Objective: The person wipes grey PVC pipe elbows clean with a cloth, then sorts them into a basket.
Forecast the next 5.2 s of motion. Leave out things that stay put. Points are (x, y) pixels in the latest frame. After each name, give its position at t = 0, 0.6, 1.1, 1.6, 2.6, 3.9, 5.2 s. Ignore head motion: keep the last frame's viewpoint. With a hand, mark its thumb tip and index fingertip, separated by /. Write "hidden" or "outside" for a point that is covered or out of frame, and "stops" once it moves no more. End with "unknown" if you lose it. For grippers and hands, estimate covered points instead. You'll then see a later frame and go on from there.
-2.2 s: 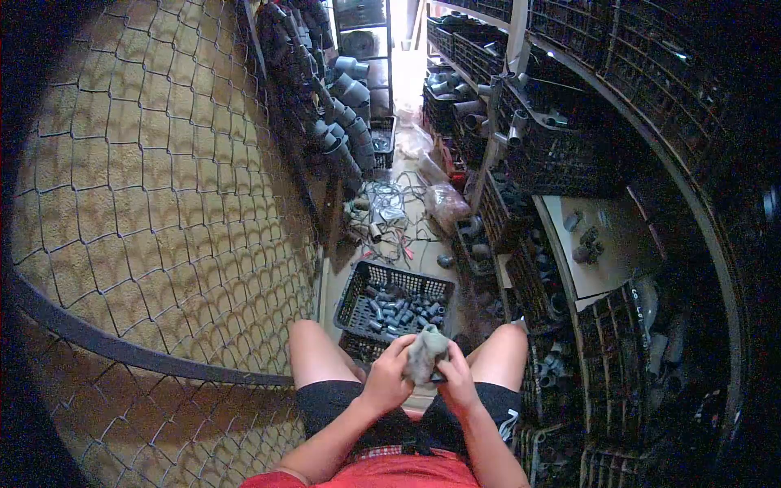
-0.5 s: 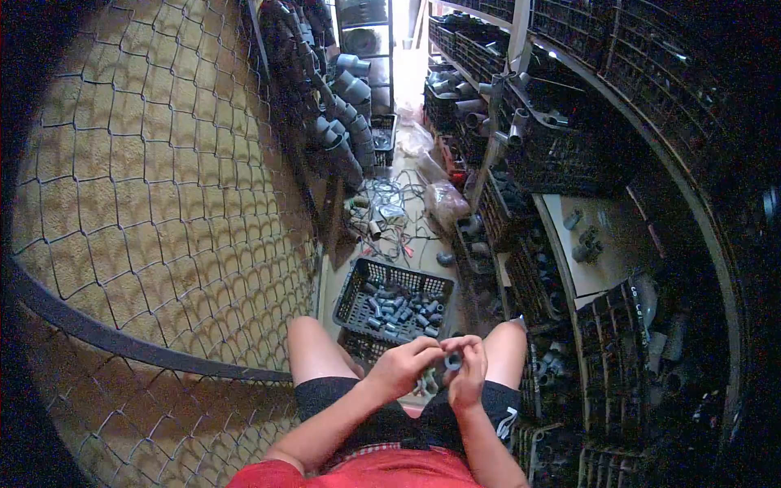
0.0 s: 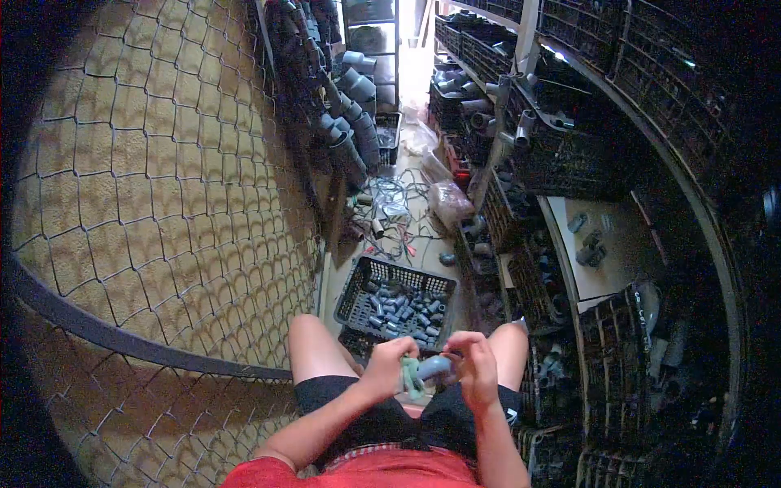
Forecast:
grey-green cloth: (411, 377) (421, 357) (455, 346) (397, 353) (406, 349) (407, 311) (421, 369)
grey PVC elbow: (434, 366) (486, 347) (518, 300) (542, 260) (572, 225) hidden (584, 220)
left hand: (418, 367)/(412, 358) (417, 368)/(423, 348) (445, 354)/(450, 337) (393, 347)/(391, 343) (402, 346)/(399, 342) (404, 313)/(406, 306) (422, 370)/(425, 357)
right hand: (483, 337)/(466, 352) (512, 330)/(491, 339) (468, 329)/(457, 325) (548, 263)/(550, 263) (565, 227)/(573, 220) (453, 308)/(452, 305) (429, 347)/(423, 350)

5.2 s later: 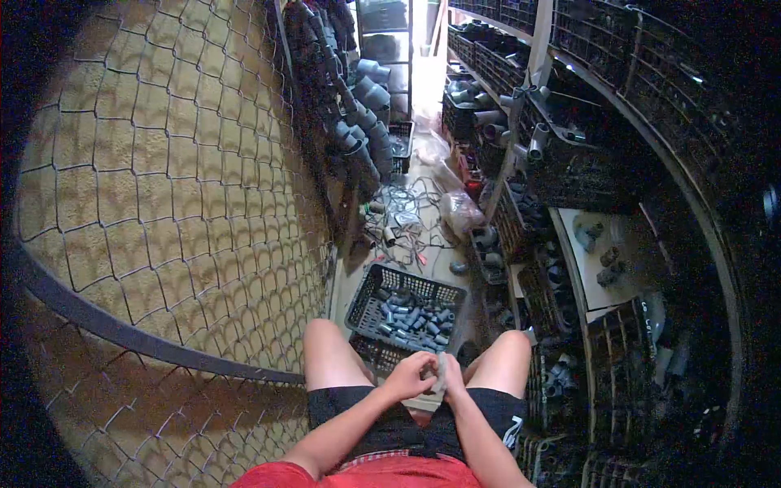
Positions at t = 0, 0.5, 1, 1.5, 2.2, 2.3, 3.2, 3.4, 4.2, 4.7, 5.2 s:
grey-green cloth: (433, 376) (432, 372) (446, 336) (446, 348) (461, 396) (454, 385) (458, 373) (434, 368) (426, 352) (415, 362) (409, 306)
grey PVC elbow: (441, 364) (442, 361) (459, 326) (459, 350) hidden hidden (477, 340) (452, 357) (553, 269) (600, 261) (595, 267)
left hand: (433, 376)/(437, 364) (432, 374)/(430, 364) (442, 351)/(442, 327) (449, 361)/(446, 336) (460, 417)/(456, 402) (456, 399)/(455, 383) (461, 393)/(463, 356) (441, 370)/(441, 342) (437, 361)/(434, 354) (425, 369)/(419, 363) (418, 309)/(411, 306)
right hand: (440, 355)/(434, 357) (446, 350)/(446, 352) (460, 325)/(460, 315) (461, 347)/(449, 338) (450, 371)/(442, 377) (461, 357)/(455, 362) (483, 344)/(482, 328) (450, 365)/(460, 350) (555, 276)/(560, 266) (592, 266)/(606, 247) (508, 280)/(509, 268)

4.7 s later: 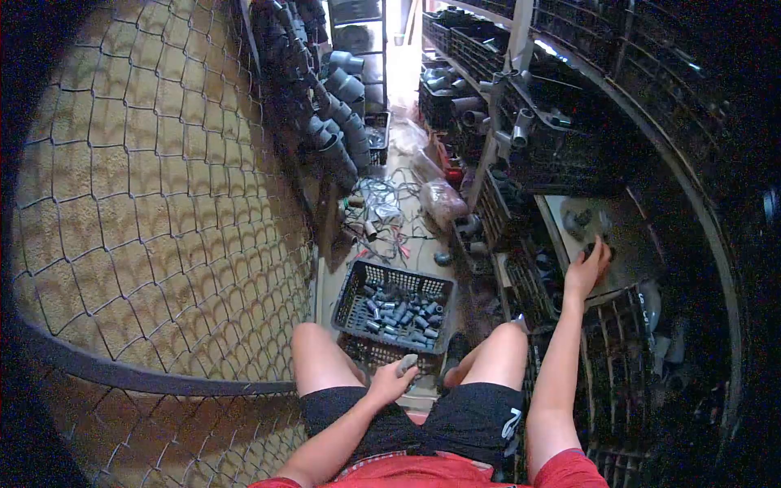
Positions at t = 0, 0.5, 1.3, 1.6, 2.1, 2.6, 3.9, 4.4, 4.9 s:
grey-green cloth: (406, 364) (396, 304) (404, 304) (407, 304) (429, 322) (422, 360) (425, 376) (429, 377) (440, 383)
grey PVC elbow: hidden hidden hidden (404, 298) (439, 302) (438, 364) (443, 381) (455, 374) (456, 378)
left hand: (417, 370)/(410, 364) (405, 307)/(398, 304) (407, 302)/(406, 298) (400, 306)/(400, 307) (426, 334)/(436, 315) (432, 374)/(429, 347) (443, 390)/(449, 375) (428, 395)/(438, 375) (433, 401)/(433, 395)
right hand: (583, 255)/(597, 235) (497, 274)/(497, 262) (451, 285)/(449, 280) (452, 281)/(451, 278) (437, 310)/(432, 309) (443, 354)/(428, 363) (448, 368)/(439, 380) (444, 378)/(446, 366) (452, 374)/(449, 372)

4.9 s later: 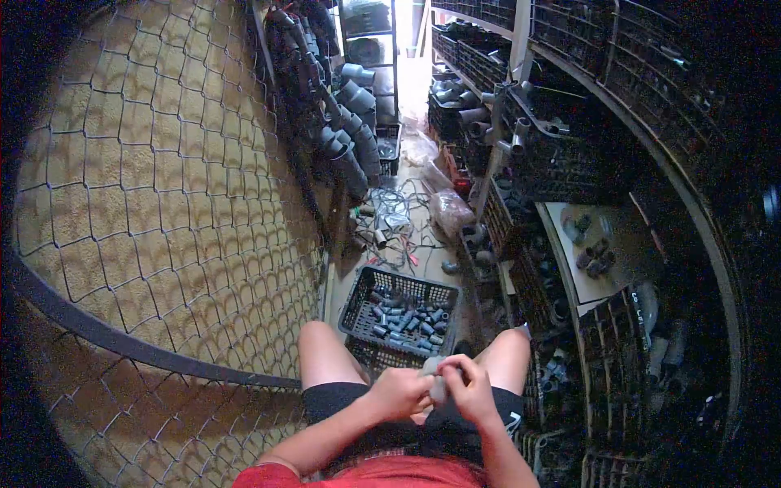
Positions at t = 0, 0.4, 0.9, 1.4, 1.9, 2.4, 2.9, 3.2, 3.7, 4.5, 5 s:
grey-green cloth: (434, 378) (435, 397) (410, 359) (413, 365) (416, 364) (379, 315) (380, 279) (383, 283) (416, 280) (432, 357) (426, 363)
grey PVC elbow: (449, 373) (443, 393) (521, 293) (583, 263) (588, 247) hidden hidden hidden hidden (590, 239) (590, 239)
grey PVC elbow: hidden hidden hidden hidden hidden hidden hidden (432, 315) (427, 296) (440, 368) (440, 366)
left hand: (427, 396)/(428, 390) (441, 402)/(440, 409) (407, 356)/(413, 370) (410, 365)/(414, 373) (413, 366)/(416, 374) (372, 319)/(376, 317) (375, 284)/(374, 267) (379, 286)/(382, 279) (415, 296)/(416, 290) (428, 368)/(448, 353) (417, 357)/(445, 361)
right hand: (445, 369)/(443, 367) (467, 374)/(455, 383) (516, 295)/(526, 287) (576, 266)/(588, 256) (583, 252)/(596, 243) (499, 270)/(499, 263) (439, 316)/(441, 316) (432, 317)/(432, 315) (431, 285)/(430, 285) (453, 363)/(452, 356) (450, 359)/(450, 355)

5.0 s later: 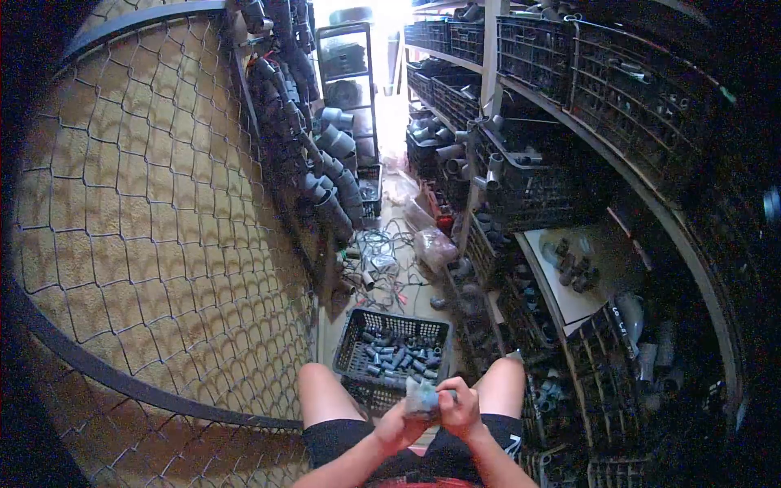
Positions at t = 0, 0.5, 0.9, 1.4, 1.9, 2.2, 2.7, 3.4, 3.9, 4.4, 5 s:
grey-green cloth: (419, 396) (383, 386) (407, 399) (414, 402) (409, 416) (404, 402) (415, 408) (418, 402) (406, 404) (393, 391) (421, 401)
grey PVC elbow: (432, 398) (436, 388) (422, 394) (430, 396) (419, 409) (428, 396) (428, 406) (435, 390) (426, 393) (437, 389) (436, 420)
left hand: (410, 392)/(437, 393) (377, 392)/(385, 377) (409, 405)/(419, 384) (414, 406)/(421, 383) (417, 419)/(417, 397) (410, 407)/(409, 389) (423, 424)/(423, 395) (423, 410)/(421, 387) (418, 411)/(412, 389) (401, 399)/(396, 380) (421, 421)/(425, 405)
right hand: (440, 391)/(441, 387) (451, 372)/(438, 378) (424, 388)/(425, 388) (437, 384)/(431, 387) (423, 393)/(420, 394) (433, 386)/(429, 386) (430, 391)/(427, 394) (437, 383)/(437, 378) (434, 392)/(436, 375) (451, 382)/(442, 372) (436, 403)/(424, 400)

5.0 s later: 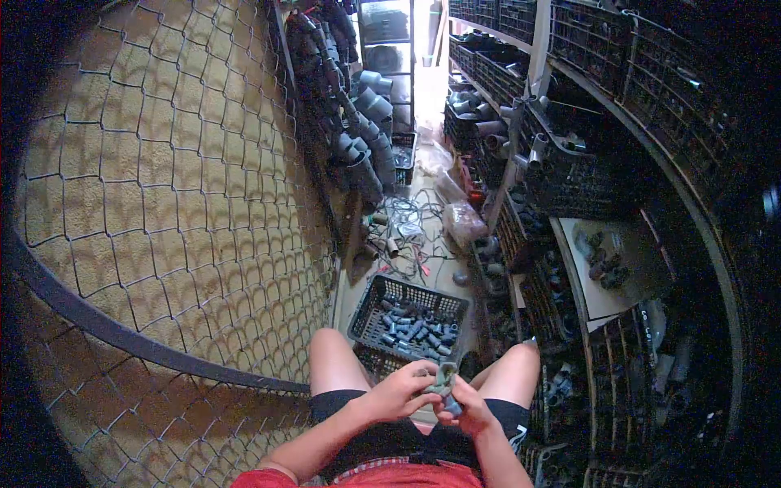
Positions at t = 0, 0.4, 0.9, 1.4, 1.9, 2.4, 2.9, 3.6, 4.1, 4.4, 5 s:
grey-green cloth: (441, 379) (435, 376) (409, 358) (400, 347) (369, 284) (376, 285) (388, 281) (425, 377) (429, 399) (426, 397) (416, 392)
grey PVC elbow: (451, 401) (442, 405) (596, 280) stops
grey PVC elbow: hidden hidden hidden hidden hidden (455, 327) (442, 305) (441, 368) (438, 387) (446, 382) (436, 379)
left hand: (438, 400)/(444, 385) (431, 387)/(437, 383) (407, 361)/(409, 365) (396, 346)/(402, 352) (362, 279)/(372, 286) (371, 281)/(376, 289) (389, 282)/(387, 287) (429, 382)/(426, 372) (432, 394)/(428, 380) (430, 395)/(429, 386) (416, 389)/(416, 376)
right hand: (454, 384)/(442, 379) (448, 390)/(435, 385) (587, 278)/(602, 272) (579, 283)/(602, 278) (453, 322)/(454, 320) (453, 332)/(456, 332) (441, 309)/(448, 309) (446, 348)/(439, 359) (446, 368)/(440, 376) (437, 378)/(440, 378) (441, 382)/(436, 370)

